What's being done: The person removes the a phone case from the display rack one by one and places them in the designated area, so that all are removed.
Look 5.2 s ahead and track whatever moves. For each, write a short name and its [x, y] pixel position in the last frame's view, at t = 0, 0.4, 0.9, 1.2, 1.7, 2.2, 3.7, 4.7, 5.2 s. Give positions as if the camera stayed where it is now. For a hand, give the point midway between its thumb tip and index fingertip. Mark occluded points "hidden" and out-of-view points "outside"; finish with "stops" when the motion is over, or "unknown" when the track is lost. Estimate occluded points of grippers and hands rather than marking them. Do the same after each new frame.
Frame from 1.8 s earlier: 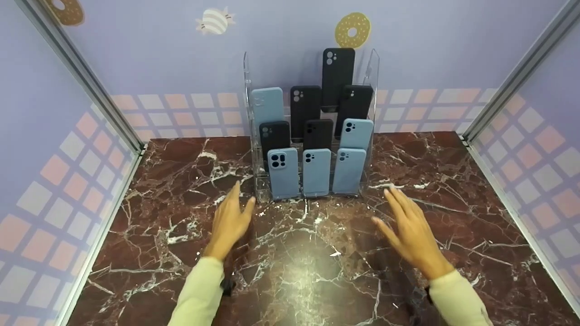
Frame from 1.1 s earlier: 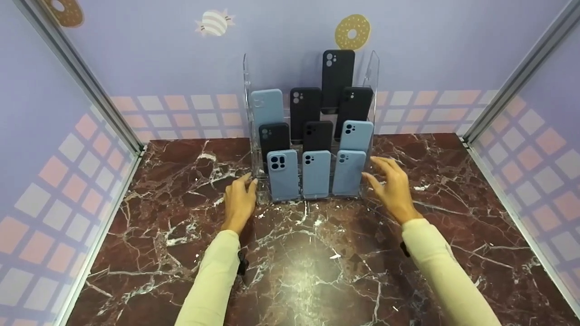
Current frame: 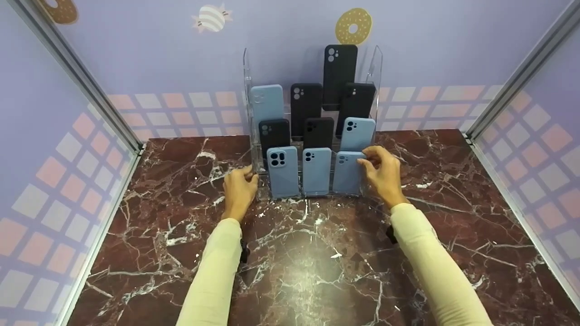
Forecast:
blue phone case: [349, 172] [353, 164] [334, 185] [302, 221] [273, 238] stops
right hand: [358, 152] [366, 147] [351, 164] [314, 193] [280, 207] [275, 205] [322, 155] [324, 150] [329, 145]

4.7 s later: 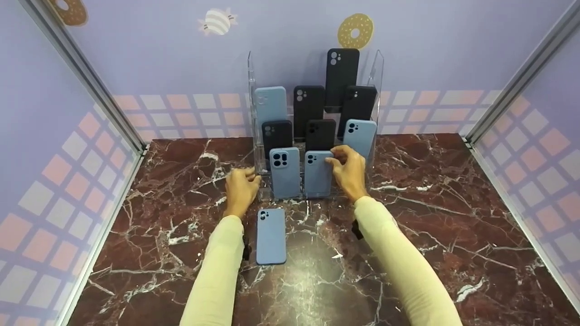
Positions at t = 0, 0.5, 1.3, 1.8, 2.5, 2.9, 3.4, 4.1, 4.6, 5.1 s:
blue phone case: [318, 174] [321, 167] [329, 191] [314, 225] [304, 234] stops
right hand: [326, 151] [331, 146] [343, 170] [324, 197] [310, 206] [308, 206] [306, 206] [306, 200] [303, 174] [295, 161]

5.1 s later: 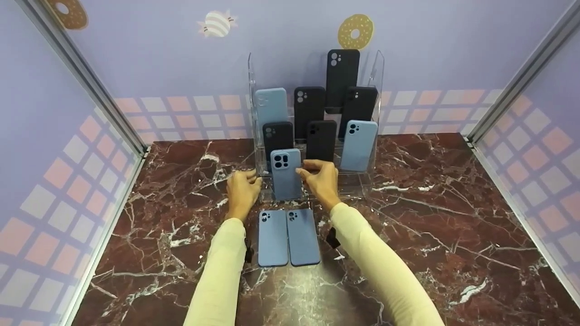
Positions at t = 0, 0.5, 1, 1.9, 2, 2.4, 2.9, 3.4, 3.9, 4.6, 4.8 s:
blue phone case with large camera cutout: [286, 174] [286, 174] [286, 175] [301, 172] [307, 177] [327, 201] [338, 224] [335, 231] [330, 233] stops
right hand: [296, 163] [293, 161] [294, 162] [311, 162] [317, 167] [338, 188] [346, 207] [341, 214] [336, 216] [337, 215] [342, 202]

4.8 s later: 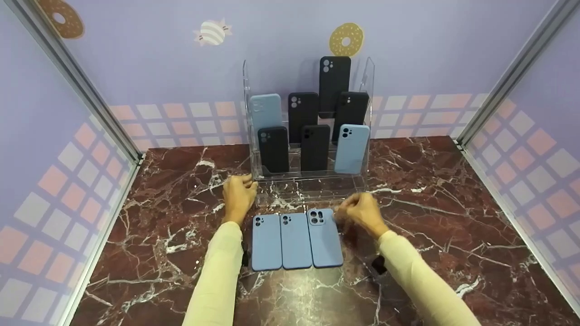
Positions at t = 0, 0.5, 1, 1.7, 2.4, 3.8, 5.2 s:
blue phone case: [352, 149] [352, 149] [352, 149] [352, 150] [355, 141] [365, 214] [353, 234]
right hand: [337, 205] [359, 146] [363, 124] [364, 128] [371, 123] [379, 189] [356, 206]

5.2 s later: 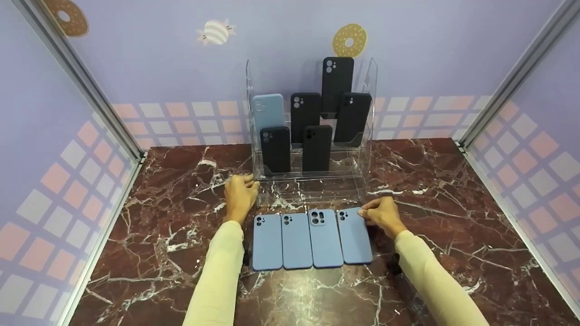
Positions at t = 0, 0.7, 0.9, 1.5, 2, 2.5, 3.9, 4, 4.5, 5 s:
black phone case: [316, 149] [316, 149] [316, 149] [316, 149] [316, 149] [316, 149] [324, 142] [328, 141] [359, 161] [381, 200]
right hand: [357, 207] [357, 207] [358, 205] [353, 184] [338, 157] [327, 140] [333, 134] [338, 133] [368, 153] [390, 188]

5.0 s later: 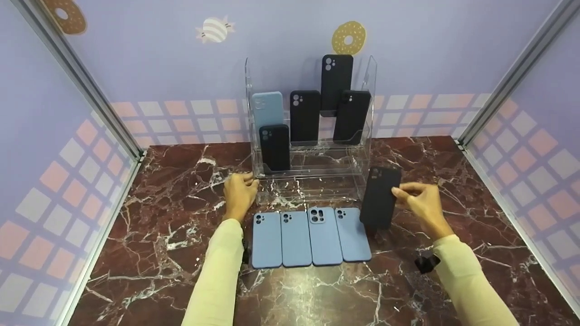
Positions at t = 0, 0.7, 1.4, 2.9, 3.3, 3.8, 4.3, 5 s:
black phone case: [381, 197] [385, 225] [380, 232] [356, 235] [352, 240] [352, 240] [352, 240] hidden
right hand: [390, 185] [392, 209] [383, 216] [361, 218] [346, 203] [309, 175] [288, 157] [283, 149]

